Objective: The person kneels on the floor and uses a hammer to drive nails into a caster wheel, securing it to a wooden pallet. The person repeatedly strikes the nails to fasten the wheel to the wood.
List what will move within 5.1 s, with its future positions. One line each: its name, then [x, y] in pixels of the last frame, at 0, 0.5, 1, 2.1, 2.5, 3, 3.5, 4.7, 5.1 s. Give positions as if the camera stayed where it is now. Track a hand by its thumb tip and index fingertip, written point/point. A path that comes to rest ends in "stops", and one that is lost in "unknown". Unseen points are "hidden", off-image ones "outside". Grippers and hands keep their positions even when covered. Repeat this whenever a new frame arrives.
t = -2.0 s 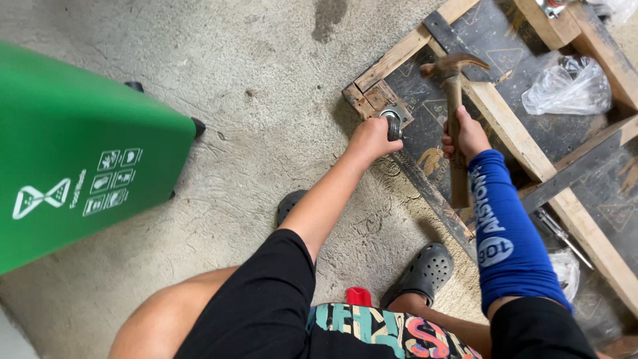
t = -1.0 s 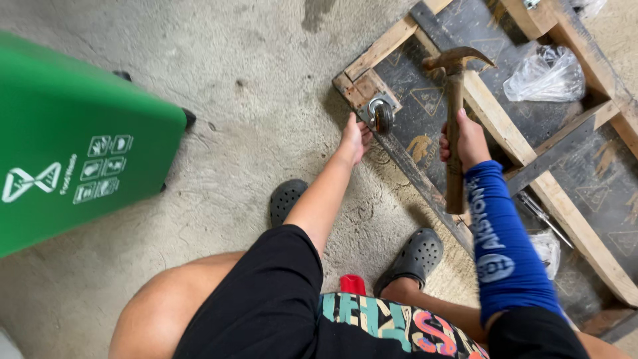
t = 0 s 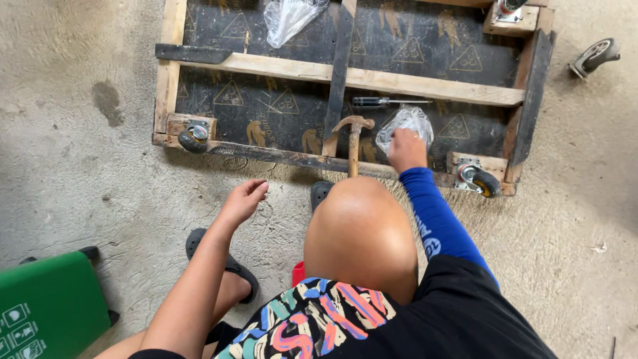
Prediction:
claw hammer with wooden handle: [354, 147] [354, 147] [354, 147] [364, 160] [365, 155] [273, 74] [220, 121] [230, 114] [231, 120]
left hand: [266, 185]/[267, 182] [268, 187]/[267, 183] [269, 179]/[267, 175] [227, 168]/[231, 178] [224, 168]/[225, 174] [191, 131]/[183, 142] [206, 134]/[190, 143] [202, 127]/[198, 140] [196, 132]/[187, 144]
right hand: [390, 139]/[394, 135] [414, 132]/[419, 129] [421, 133]/[426, 131] [343, 137]/[366, 126] [353, 146]/[371, 146] [278, 84]/[282, 85] [222, 122]/[238, 132] [232, 113]/[245, 121] [234, 122]/[247, 126]

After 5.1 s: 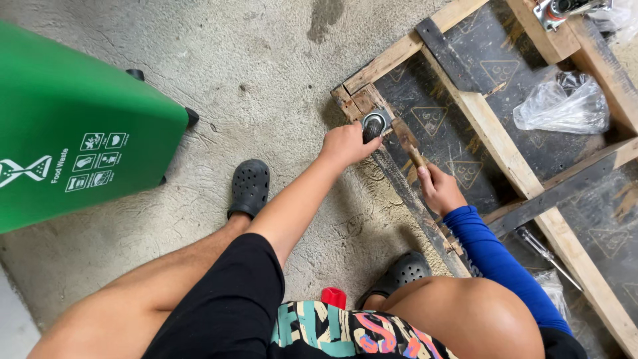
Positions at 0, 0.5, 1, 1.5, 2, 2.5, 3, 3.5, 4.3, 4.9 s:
claw hammer with wooden handle: [420, 166] [427, 162] [459, 132] [432, 159] [415, 167] [421, 160] [416, 163] [424, 152] [435, 165] [424, 169]
left hand: [381, 142]/[358, 138] [373, 140]/[355, 129] [373, 139]/[356, 127] [376, 137]/[358, 126] [372, 138]/[358, 124] [374, 135]/[358, 121] [373, 137]/[358, 127] stops
right hand: [420, 169]/[422, 177] [426, 160]/[425, 176] [462, 144]/[447, 163] [433, 164]/[427, 182] [417, 171]/[421, 178] [422, 162]/[424, 176] [417, 165]/[422, 176] [425, 151]/[424, 172] [433, 169]/[429, 183] [425, 177]/[428, 188]

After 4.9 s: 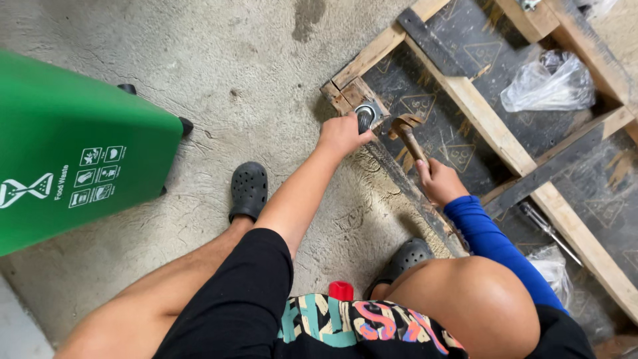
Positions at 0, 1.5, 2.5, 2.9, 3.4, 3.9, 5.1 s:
claw hammer with wooden handle: [418, 156] [447, 129] [397, 156] [418, 149] [413, 136] [423, 129] [430, 125]
right hand: [420, 163]/[423, 174] [438, 140]/[449, 147] [402, 150]/[384, 161] [412, 153]/[406, 163] [405, 148]/[405, 154] [420, 135]/[412, 148] [425, 139]/[422, 151]

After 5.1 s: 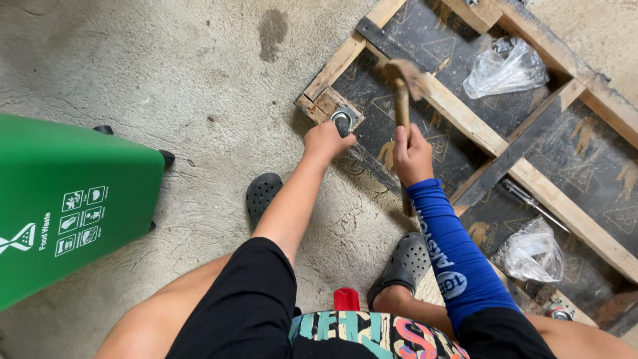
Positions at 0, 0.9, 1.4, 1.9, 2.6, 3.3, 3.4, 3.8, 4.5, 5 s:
claw hammer with wooden handle: [403, 120] [396, 133] [411, 115] [422, 109] [423, 153] [332, 91] [329, 83] [327, 89] [329, 190] [353, 174]
left hand: [352, 140]/[333, 136] [349, 141]/[330, 132] [350, 139]/[330, 132] [351, 139]/[329, 130] [317, 138]/[313, 111] [285, 134]/[281, 129] [282, 133]/[279, 129] [272, 129]/[273, 132] [226, 145]/[237, 143] [230, 139]/[240, 136]
right hand: [400, 133]/[399, 145] [397, 123]/[393, 143] [418, 106]/[406, 130] [423, 108]/[409, 131] [423, 145]/[424, 168] [324, 95]/[338, 88] [323, 86]/[339, 82] [324, 94]/[337, 89] [330, 198]/[342, 189] [349, 188]/[360, 187]

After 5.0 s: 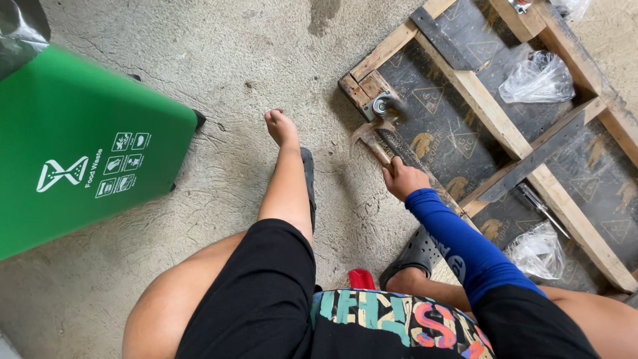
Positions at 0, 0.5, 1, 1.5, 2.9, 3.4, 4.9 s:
claw hammer with wooden handle: [387, 160] [369, 161] [361, 175] [378, 169] [357, 159] [369, 158] [382, 190]
left hand: [272, 108]/[280, 107] [279, 108]/[287, 107] [279, 106]/[286, 105] [280, 107]/[287, 106] [284, 108]/[290, 107] [299, 103]/[302, 104] [369, 113]/[373, 123]
right hand: [381, 173]/[392, 173] [368, 169]/[377, 170] [366, 181]/[375, 179] [374, 177]/[383, 178] [357, 167]/[365, 168] [366, 167]/[376, 166] [381, 200]/[385, 203]

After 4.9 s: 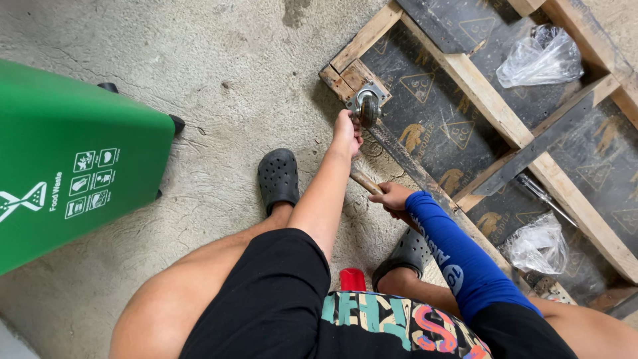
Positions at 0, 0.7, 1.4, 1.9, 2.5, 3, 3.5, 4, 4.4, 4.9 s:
claw hammer with wooden handle: [371, 186] [375, 188] [371, 188] [434, 158] [418, 138] [424, 140] [426, 135] [452, 115] [429, 120] [415, 128]
black swivel caster wheel with metal plate: [368, 106] [368, 106] [368, 106] [368, 106] [368, 106] [368, 106] [370, 104] [372, 91] stops
left hand: [352, 106]/[356, 117] [346, 105]/[352, 116] [347, 105]/[355, 115] [342, 97]/[352, 115] [343, 99]/[350, 114] [342, 108]/[342, 106] [354, 109]/[362, 119] [404, 95]/[407, 100] [355, 116]/[346, 110] [346, 107]/[346, 102]
right hand: [370, 197]/[375, 200] [372, 197]/[382, 195] [369, 198]/[379, 194] [431, 174]/[430, 166] [410, 145]/[412, 149] [414, 144]/[416, 150] [416, 140]/[418, 146] [438, 124]/[440, 128] [418, 132]/[420, 136] [404, 141]/[406, 142]

